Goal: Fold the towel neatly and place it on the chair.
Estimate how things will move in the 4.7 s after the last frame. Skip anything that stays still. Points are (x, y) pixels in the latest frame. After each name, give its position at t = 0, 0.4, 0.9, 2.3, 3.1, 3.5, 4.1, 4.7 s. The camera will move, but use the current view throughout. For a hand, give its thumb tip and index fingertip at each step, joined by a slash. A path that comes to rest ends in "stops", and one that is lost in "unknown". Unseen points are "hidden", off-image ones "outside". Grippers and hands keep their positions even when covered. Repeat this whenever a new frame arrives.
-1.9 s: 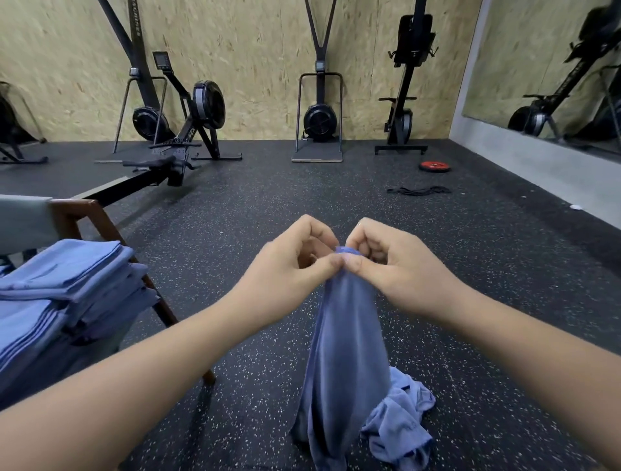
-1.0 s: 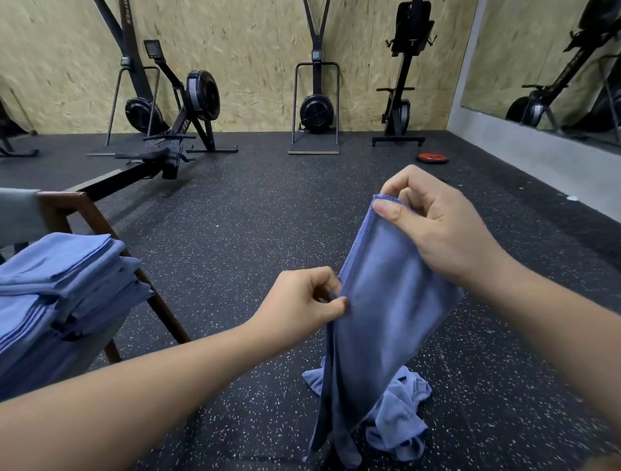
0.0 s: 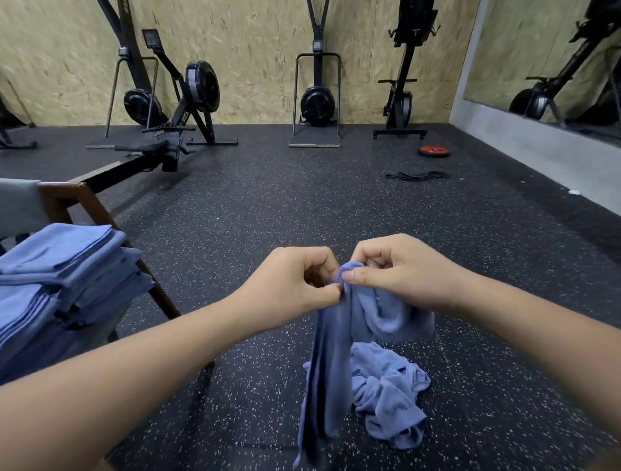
blue towel: (342, 325) (359, 310) (345, 282) (357, 312) (360, 302) (362, 303) (361, 308) (358, 362)
left hand: (336, 291)/(330, 289) (341, 311)/(325, 318) (284, 282)/(282, 285) (307, 293)/(292, 297) (249, 296)/(249, 299) (262, 281)/(230, 292) (263, 279)/(251, 283) (279, 277)/(269, 273)
right hand: (345, 277)/(360, 284) (370, 244)/(383, 252) (402, 229)/(410, 237) (371, 269)/(376, 273) (414, 269)/(421, 273) (420, 276)/(425, 286) (424, 278)/(427, 286) (400, 295)/(393, 284)

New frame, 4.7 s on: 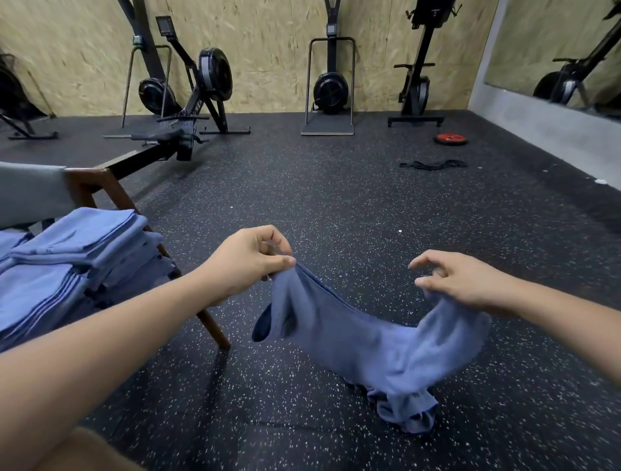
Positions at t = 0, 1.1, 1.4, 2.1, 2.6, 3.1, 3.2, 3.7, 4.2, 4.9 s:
blue towel: (374, 345) (348, 314) (348, 313) (361, 315) (358, 290) (374, 316) (372, 325) (363, 290) (346, 301) (373, 333)
left hand: (296, 261)/(286, 257) (350, 258)/(353, 230) (346, 262)/(365, 231) (343, 254)/(363, 233) (330, 250)/(336, 242) (370, 263)/(338, 266) (361, 261)/(334, 265) (330, 251)/(324, 258) (326, 245)/(325, 221) (363, 312)/(352, 288)
right hand: (416, 282)/(409, 270) (370, 261)/(349, 227) (376, 255)/(359, 245) (364, 255)/(362, 251) (382, 228)/(392, 233) (363, 245)/(367, 246) (364, 246)/(367, 246) (387, 235)/(391, 238) (383, 247)/(390, 243) (357, 268)/(365, 273)

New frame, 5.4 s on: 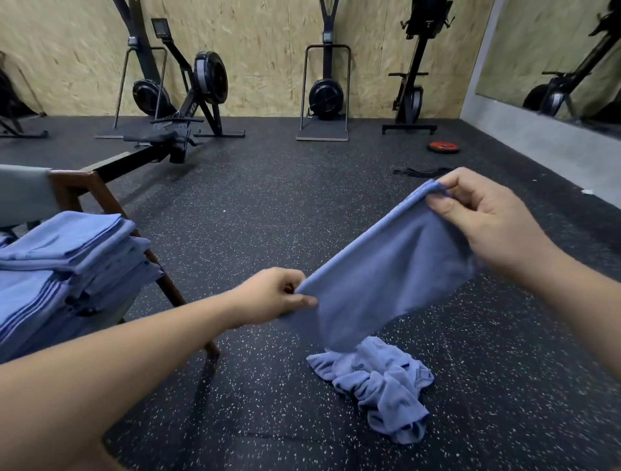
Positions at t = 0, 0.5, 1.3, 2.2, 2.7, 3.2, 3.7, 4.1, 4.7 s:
blue towel: (383, 272) (356, 243) (352, 250) (330, 280) (332, 281) (343, 321) (325, 292) (301, 306) (85, 309)
left hand: (315, 301)/(299, 300) (265, 216)/(264, 222) (261, 200)/(248, 206) (356, 250)/(336, 216) (318, 249)/(326, 203) (344, 292)/(337, 267) (305, 278)/(309, 250) (286, 270)/(278, 260) (58, 273)/(30, 283)
right hand: (430, 197)/(426, 202) (446, 198)/(449, 208) (443, 200)/(442, 213) (361, 235)/(344, 242) (369, 291)/(364, 266) (348, 284)/(342, 249) (352, 277)/(351, 271) (322, 265)/(324, 260) (85, 268)/(122, 264)

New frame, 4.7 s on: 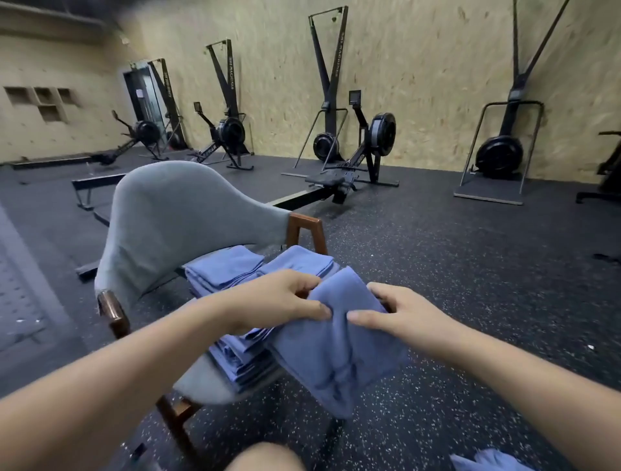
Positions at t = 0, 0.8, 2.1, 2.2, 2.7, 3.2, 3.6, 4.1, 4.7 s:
blue towel: (338, 345) (249, 303) hidden hidden hidden hidden hidden (321, 314) (321, 314)
blue towel: outside outside outside outside outside outside outside outside (598, 438)
left hand: (330, 312)/(307, 311) (260, 282)/(253, 271) outside/(497, 469) outside outside outside/(616, 454) outside (615, 349)/outside (575, 307)/(577, 307)
right hand: (348, 315)/(362, 316) (271, 306)/(279, 284) outside outside outside outside outside outside outside

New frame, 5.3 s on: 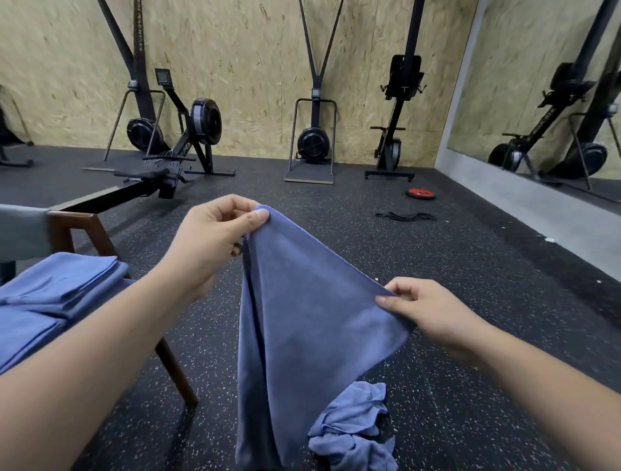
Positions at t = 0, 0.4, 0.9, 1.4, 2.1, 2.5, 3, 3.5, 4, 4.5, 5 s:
blue towel: (306, 330) (306, 347) (336, 360) (340, 361) (337, 363) (330, 354) (334, 375) (365, 360) (364, 325) (377, 355) (382, 353)
left hand: (263, 214)/(262, 216) (266, 224)/(263, 229) (320, 259)/(311, 249) (328, 266)/(338, 270) (327, 274)/(321, 272) (305, 272)/(298, 272) (343, 294)/(342, 289) (351, 323)/(339, 312) (330, 309)/(330, 292) (363, 331)/(354, 306) (368, 340)/(354, 330)
right hand: (377, 301)/(378, 306) (365, 273)/(359, 242) (355, 284)/(348, 277) (355, 276)/(372, 294) (348, 305)/(378, 313) (374, 281)/(394, 289) (340, 315)/(342, 287) (366, 274)/(375, 280) (411, 235)/(413, 238) (379, 252)/(382, 255) (371, 253)/(374, 256)

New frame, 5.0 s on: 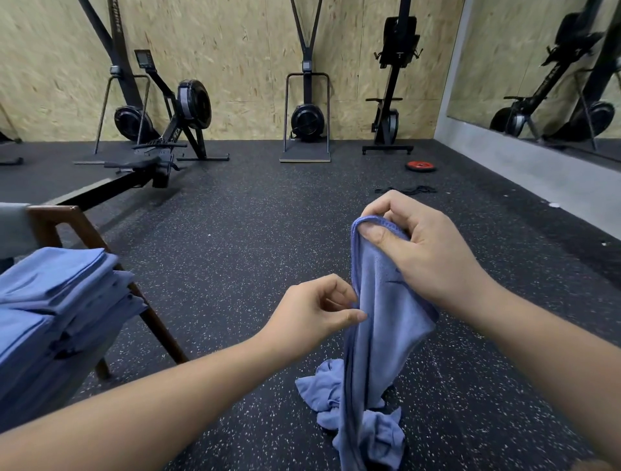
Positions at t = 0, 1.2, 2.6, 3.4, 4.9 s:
blue towel: (378, 330) (376, 338) (366, 347) (345, 321) (350, 298)
left hand: (366, 317)/(351, 308) (366, 319)/(342, 326) (342, 330)/(329, 333) (303, 289)/(312, 292) (256, 303)/(255, 302)
right hand: (363, 226)/(367, 229) (371, 230)/(373, 234) (354, 284)/(362, 286) (356, 295)/(361, 269) (392, 270)/(401, 274)

